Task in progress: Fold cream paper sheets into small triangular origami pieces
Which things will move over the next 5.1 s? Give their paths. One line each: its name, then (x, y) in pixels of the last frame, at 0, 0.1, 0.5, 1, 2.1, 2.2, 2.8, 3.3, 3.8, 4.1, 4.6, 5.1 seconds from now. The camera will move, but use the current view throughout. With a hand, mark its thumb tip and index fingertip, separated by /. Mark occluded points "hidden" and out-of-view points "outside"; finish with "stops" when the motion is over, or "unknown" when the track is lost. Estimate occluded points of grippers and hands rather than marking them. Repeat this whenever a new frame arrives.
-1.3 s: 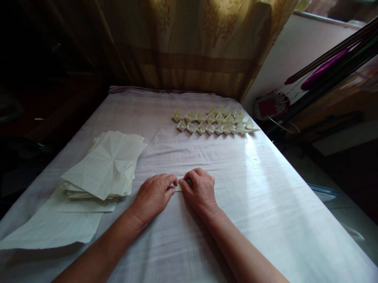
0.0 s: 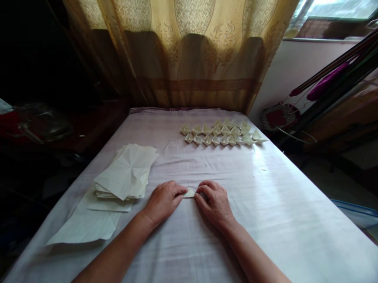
small folded cream paper boat: (190, 193) (189, 193) (188, 187) (187, 187) (185, 185) (185, 186) (186, 189) stops
left hand: (182, 196)/(188, 192) (182, 196)/(188, 192) (182, 191)/(186, 188) (179, 182)/(180, 185) (183, 189)/(183, 192) (183, 190)/(183, 193) (185, 192)/(185, 194) (186, 191)/(186, 195) (185, 191)/(185, 194) (184, 190)/(185, 194) (183, 188)/(183, 189) (184, 189)/(183, 192)
right hand: (197, 194)/(197, 194) (197, 195)/(197, 195) (192, 188)/(193, 190) (191, 187)/(190, 186) (192, 188)/(190, 190) (191, 189)/(188, 189) (189, 189)/(188, 193) (190, 188)/(190, 192) (191, 189)/(189, 193) (190, 190)/(187, 193) (190, 190)/(191, 198) (189, 189)/(189, 197)

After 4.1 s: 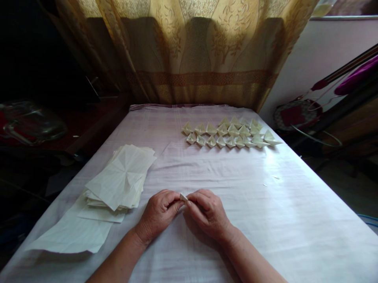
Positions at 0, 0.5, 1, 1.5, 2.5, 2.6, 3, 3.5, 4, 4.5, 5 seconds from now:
left hand: (183, 200)/(183, 205) (181, 199)/(181, 199) (182, 200)/(182, 202) (180, 198)/(178, 201) (177, 195)/(181, 199) (176, 193)/(180, 196) (178, 195)/(179, 197) (182, 201)/(181, 196) (181, 199)/(179, 186) (181, 198)/(181, 191) (182, 200)/(185, 190)
right hand: (189, 201)/(185, 204) (189, 202)/(189, 210) (188, 201)/(188, 209) (190, 201)/(188, 209) (188, 200)/(188, 207) (191, 198)/(189, 205) (191, 197)/(189, 203) (195, 197)/(193, 205) (193, 198)/(190, 204) (190, 199)/(185, 196) (189, 200)/(186, 196)

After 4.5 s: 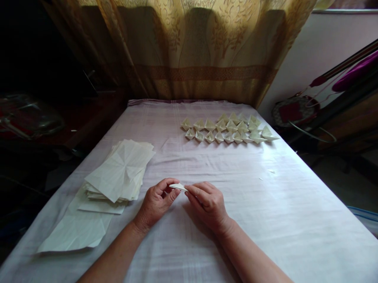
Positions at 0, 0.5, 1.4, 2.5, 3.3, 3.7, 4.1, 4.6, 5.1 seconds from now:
small folded cream paper boat: (178, 186) (180, 188) (183, 189) (187, 192) (187, 195) (187, 196) (188, 195) (187, 197) (184, 195)
left hand: (179, 191)/(179, 184) (180, 193)/(183, 184) (177, 194)/(184, 184) (178, 195)/(187, 187) (182, 196)/(185, 195) (180, 200)/(186, 196) (181, 204)/(188, 199) stops
right hand: (188, 192)/(183, 189) (187, 193)/(183, 189) (189, 192)/(186, 193) (194, 194)/(188, 192) (190, 196)/(186, 194) (191, 198)/(185, 194) stops

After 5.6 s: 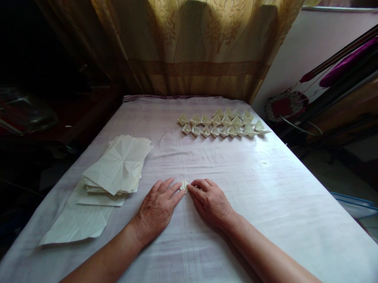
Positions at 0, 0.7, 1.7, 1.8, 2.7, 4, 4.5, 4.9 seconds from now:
left hand: (174, 198)/(186, 191) (174, 200)/(185, 193) (168, 203)/(179, 189) (168, 203)/(179, 189) (172, 192)/(184, 183) (180, 187)/(180, 182) (182, 189)/(183, 185) (184, 191)/(185, 188)
right hand: (193, 193)/(185, 186) (193, 199)/(185, 192) (192, 203)/(184, 193) (191, 203)/(183, 193) (192, 204)/(183, 194) (191, 202)/(182, 193) (192, 195)/(184, 195) (194, 193)/(191, 189)

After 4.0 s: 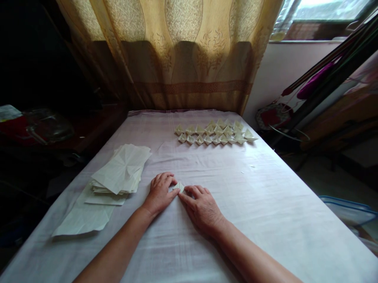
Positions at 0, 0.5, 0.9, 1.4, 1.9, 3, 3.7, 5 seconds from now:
left hand: (176, 189)/(176, 185) (177, 191)/(178, 187) (179, 193)/(181, 190) (181, 192)/(182, 192) stops
right hand: (185, 202)/(177, 194) (186, 195)/(179, 195) (188, 194)/(186, 190) (187, 192)/(185, 188) (186, 190)/(184, 192) (186, 192)/(184, 196) (185, 191)/(183, 196) (187, 189)/(185, 192)

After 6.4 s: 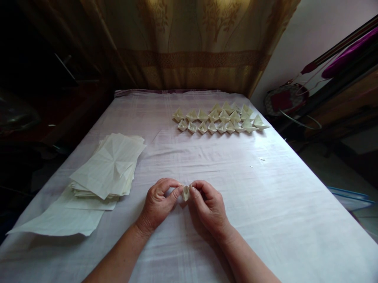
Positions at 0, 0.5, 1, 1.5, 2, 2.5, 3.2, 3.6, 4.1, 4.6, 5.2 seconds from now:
small folded cream paper boat: (186, 193) (187, 186) (184, 187) (187, 188) (184, 186) (185, 185) (183, 183) (181, 182) stops
left hand: (182, 186)/(182, 190) (175, 183)/(176, 187) (172, 187)/(178, 176) (183, 193)/(184, 195) (181, 186)/(182, 187) (179, 184)/(181, 186) (177, 181)/(180, 179) (173, 180)/(178, 178) (174, 198)/(182, 187) (173, 198)/(180, 185) (168, 199)/(174, 186)
right hand: (193, 189)/(190, 192) (199, 183)/(197, 186) (196, 185)/(195, 187) (198, 186)/(194, 182) (187, 187)/(184, 184) (192, 188)/(185, 185) (188, 189)/(182, 185) (187, 189)/(180, 183) (187, 192)/(179, 182) (186, 192)/(179, 180) (194, 194)/(186, 183)

